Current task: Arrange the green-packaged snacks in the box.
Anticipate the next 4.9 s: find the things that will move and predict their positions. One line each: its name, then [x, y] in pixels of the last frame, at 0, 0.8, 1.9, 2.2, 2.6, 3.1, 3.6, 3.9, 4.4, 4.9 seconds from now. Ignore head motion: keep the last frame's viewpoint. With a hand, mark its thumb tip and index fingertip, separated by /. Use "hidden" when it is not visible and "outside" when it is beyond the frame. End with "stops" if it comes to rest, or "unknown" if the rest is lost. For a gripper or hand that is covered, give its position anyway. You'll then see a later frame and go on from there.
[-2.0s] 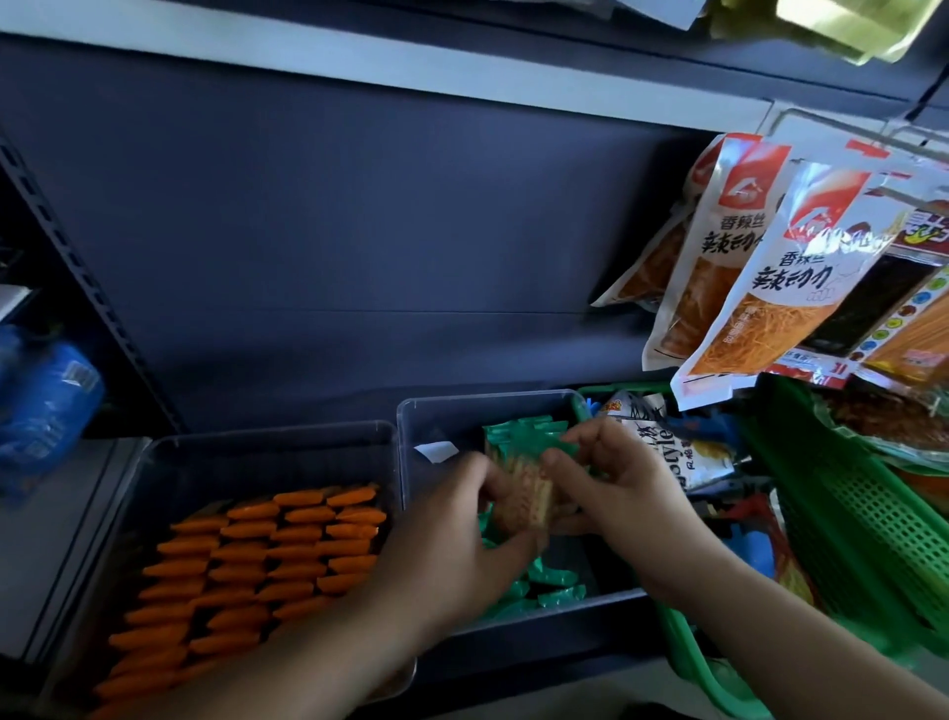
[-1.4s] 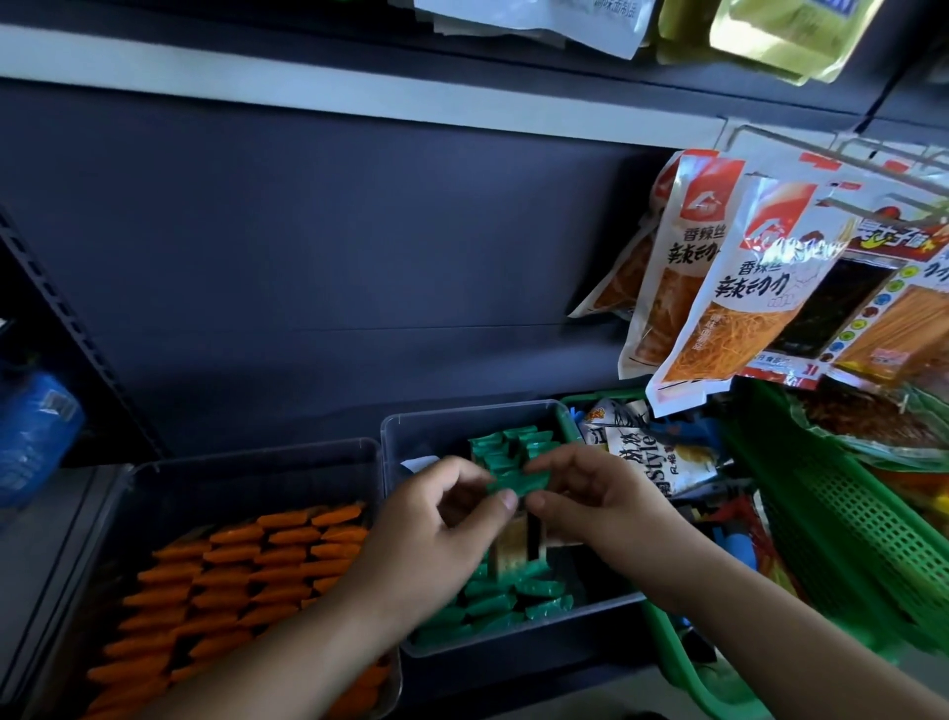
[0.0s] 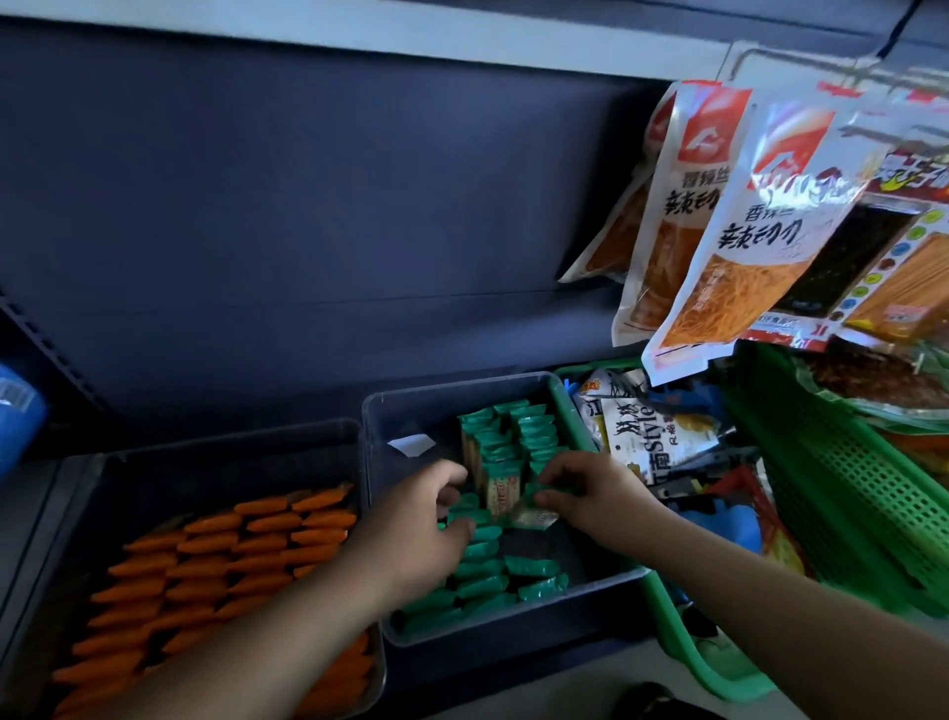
green-edged cracker packet: [534, 509] [521, 549] stops
green-edged cracker packet: [503, 487] [503, 487] [446, 504] [439, 557] [462, 498] [448, 494] [469, 492] [466, 526] [491, 483] [536, 499]
left hand: [476, 513]/[470, 462] [465, 517]/[458, 468] [461, 496]/[454, 449] [447, 493]/[437, 488] [474, 518]/[462, 473] [512, 538]/[454, 484] [501, 525]/[497, 480] [459, 456]/[460, 493] [487, 545]/[487, 475] [546, 525]/[538, 512]
right hand: [533, 498]/[540, 492] [506, 499]/[517, 522] [459, 513]/[477, 469] [487, 501]/[482, 496] [507, 440]/[502, 429] [490, 469]/[494, 441] [508, 480]/[497, 454] [498, 486]/[486, 450] [526, 450]/[530, 450] [559, 482]/[547, 457]

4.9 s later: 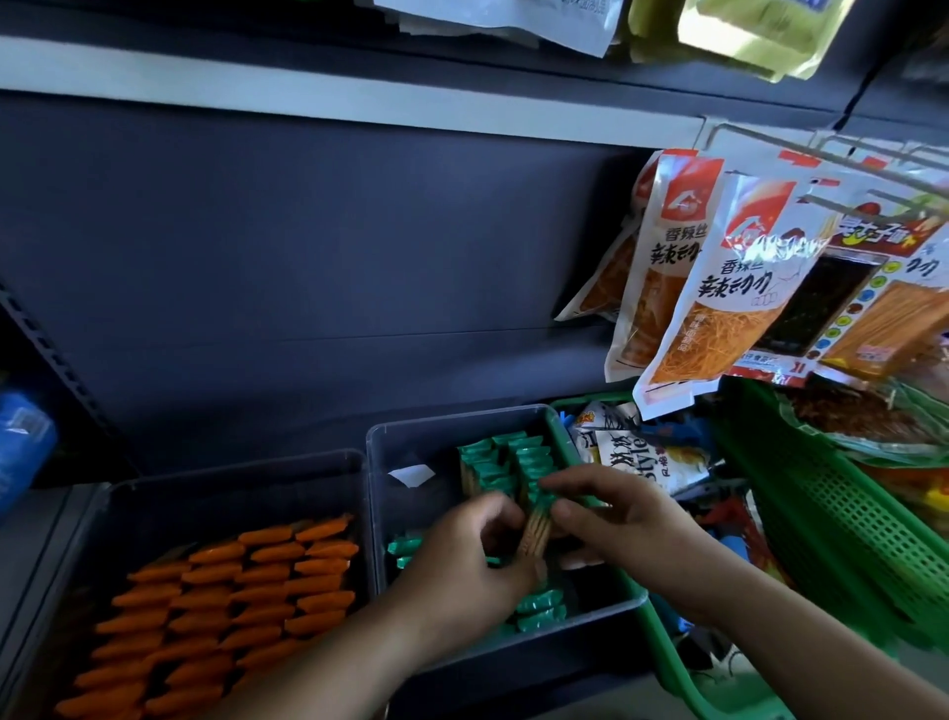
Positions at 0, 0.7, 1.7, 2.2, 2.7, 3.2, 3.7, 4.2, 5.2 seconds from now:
green-edged cracker packet: [537, 527] [524, 541] [466, 531] stops
green-edged cracker packet: hidden [497, 498] [492, 492] [464, 479] [410, 550] [434, 531] [472, 554] hidden outside
left hand: [545, 554]/[538, 541] [479, 533]/[472, 484] [447, 508]/[441, 471] [437, 511]/[433, 472] [448, 546]/[445, 512] [436, 509]/[440, 479] [456, 531]/[461, 500] outside outside
right hand: [557, 512]/[546, 488] [518, 550]/[515, 537] [510, 532]/[497, 483] [470, 479]/[469, 455] [468, 530]/[468, 498] [497, 506]/[487, 490] [513, 494]/[505, 478] [276, 630]/[231, 608] outside

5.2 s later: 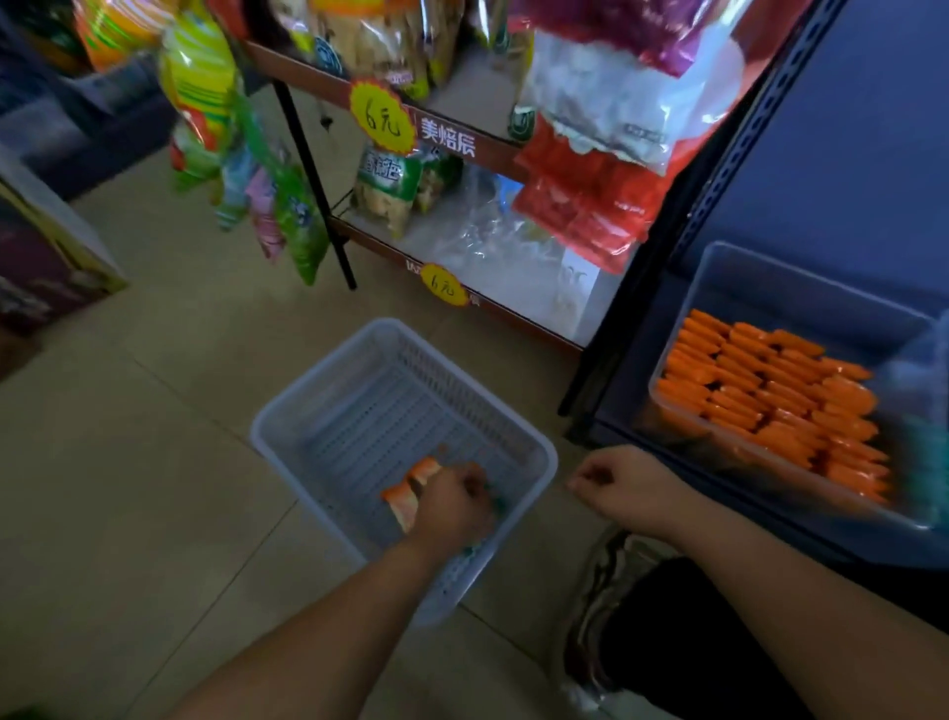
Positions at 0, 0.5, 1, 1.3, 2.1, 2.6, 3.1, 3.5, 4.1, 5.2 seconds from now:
left hand: [480, 491]/[489, 487] [869, 421]/[864, 400] outside outside outside outside outside outside outside outside
right hand: [564, 485]/[571, 497] outside outside outside outside outside outside outside outside outside

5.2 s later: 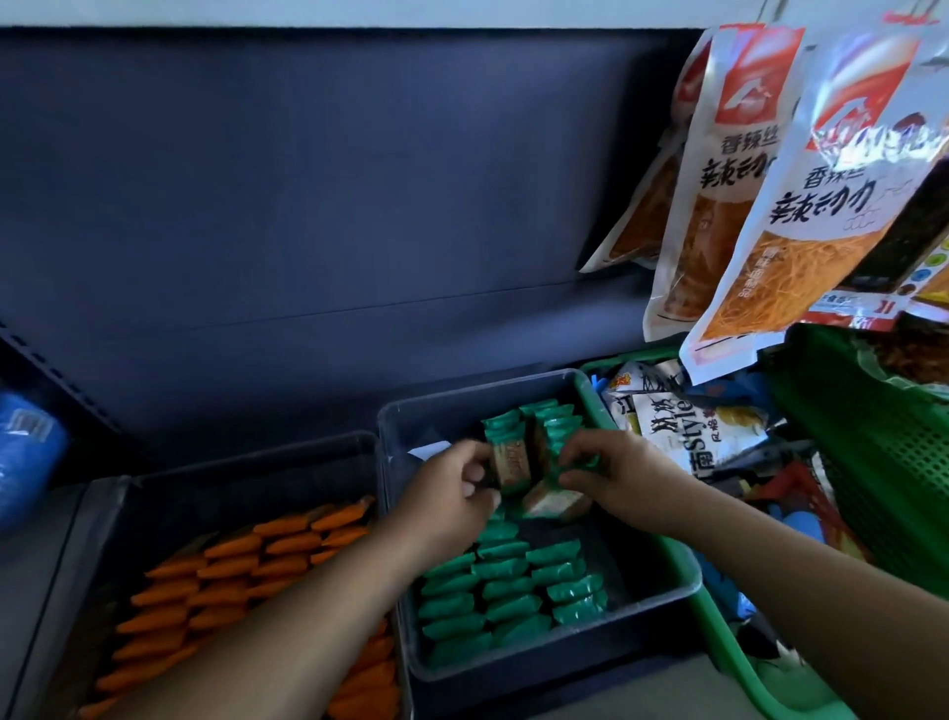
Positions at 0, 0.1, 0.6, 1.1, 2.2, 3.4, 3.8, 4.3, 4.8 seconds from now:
green-edged cracker packet: [555, 497] [565, 510] [556, 536] stops
green-edged cracker packet: [510, 459] [510, 459] [510, 459] [511, 456] [502, 438] [556, 466] [541, 461] [541, 527] [577, 511]
left hand: [502, 492]/[500, 455] [492, 491]/[486, 448] [473, 497]/[467, 468] [527, 447]/[499, 439] [494, 426]/[494, 420] [532, 496]/[528, 455] [566, 509]/[538, 469] [537, 444]/[530, 471] [507, 515]/[551, 483]
right hand: [560, 478]/[562, 476] [560, 491]/[561, 489] [537, 490]/[546, 509] [553, 409]/[562, 442] [544, 430]/[547, 432] [583, 432]/[582, 421] [569, 428]/[573, 401] [550, 480]/[532, 451] [589, 468]/[581, 485]

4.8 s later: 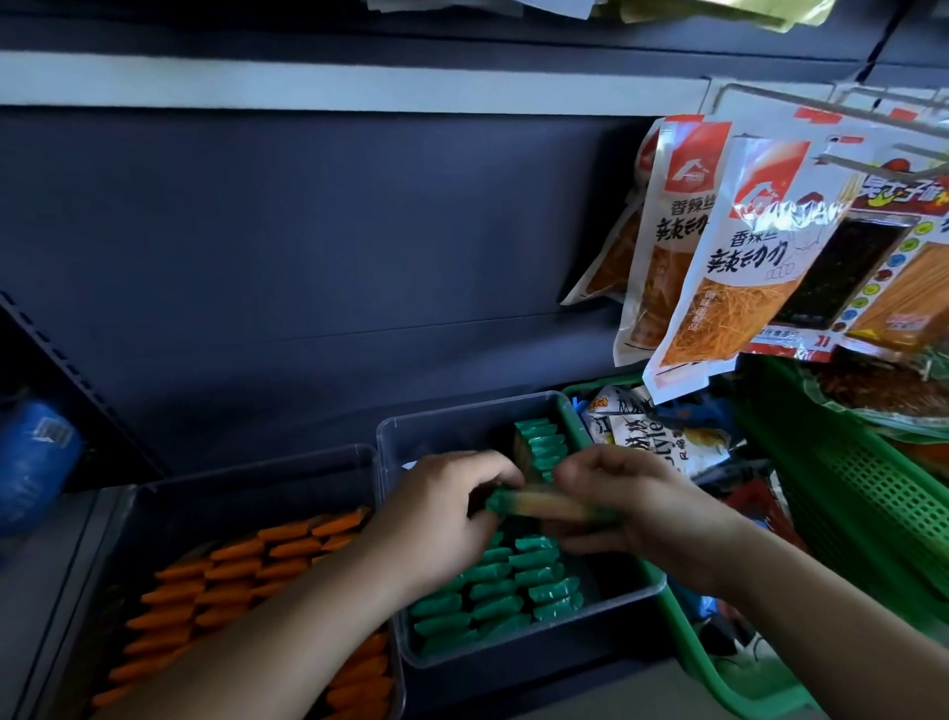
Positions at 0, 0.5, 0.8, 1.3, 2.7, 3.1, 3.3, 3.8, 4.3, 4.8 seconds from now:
green-edged cracker packet: [552, 506] [514, 489] [518, 495] [529, 527] stops
green-edged cracker packet: hidden hidden hidden [495, 481] [519, 486] [523, 488] [524, 493] [526, 527] [541, 505] [538, 481]
left hand: [493, 512]/[530, 483] [504, 484]/[498, 457] [527, 496]/[522, 474] [499, 480]/[491, 478] [511, 467]/[507, 445] [497, 445]/[496, 448] [483, 471]/[472, 452] [530, 498]/[517, 490] [533, 551]/[525, 502] [554, 517]/[519, 487]
right hand: [561, 470]/[556, 486] [519, 493]/[532, 463] [571, 478]/[565, 476] [542, 465]/[539, 464] [522, 459]/[523, 441] [528, 491]/[526, 481] [547, 487]/[541, 477] [544, 484]/[541, 478] [560, 458]/[560, 460] [554, 439]/[546, 463]

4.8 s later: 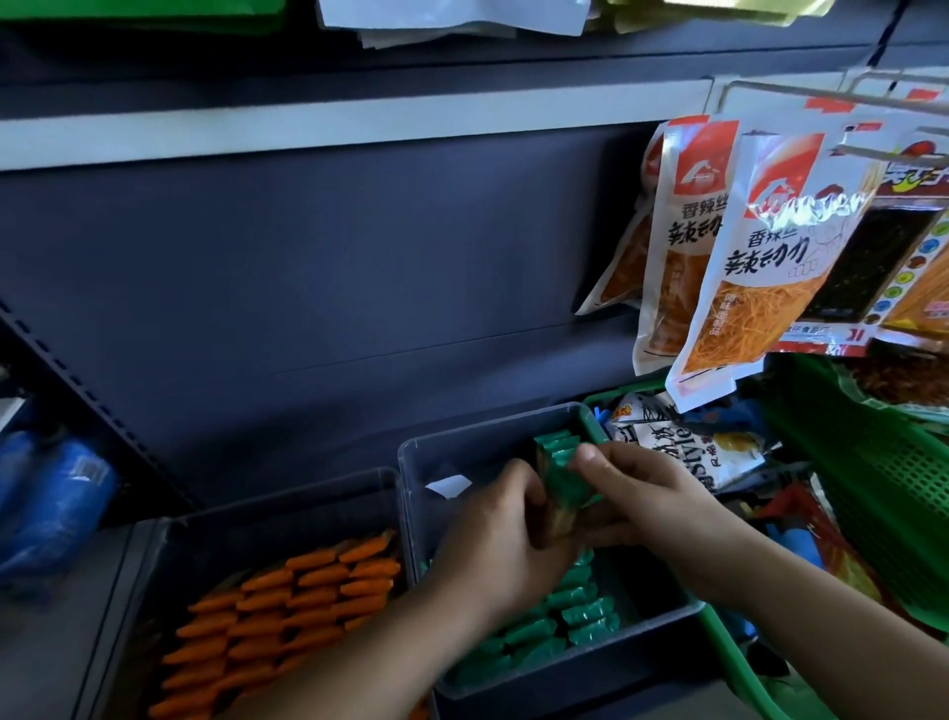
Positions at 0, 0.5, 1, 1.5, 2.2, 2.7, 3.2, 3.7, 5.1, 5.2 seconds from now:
green-edged cracker packet: [562, 500] [571, 526] [565, 516] [548, 497] [550, 527] hidden hidden hidden hidden hidden
green-edged cracker packet: [585, 517] [585, 517] [585, 517] [585, 517] [585, 517] [600, 516] [603, 486] [630, 583] [615, 522] [616, 522]
left hand: [582, 537]/[543, 508] [566, 483]/[551, 495] [592, 557]/[560, 498] [522, 500]/[538, 471] [519, 514]/[515, 507] [596, 516]/[589, 507] [587, 466]/[573, 451] [596, 514]/[590, 494] [605, 588]/[607, 525] [611, 575]/[599, 516]
right hand: [576, 457]/[570, 481] [584, 482]/[579, 480] [573, 481]/[599, 492] [556, 464]/[548, 443] [555, 482]/[560, 488] [646, 493]/[668, 523] [647, 495]/[650, 489] [620, 528]/[617, 514] [632, 486]/[628, 484] [634, 488]/[637, 492]

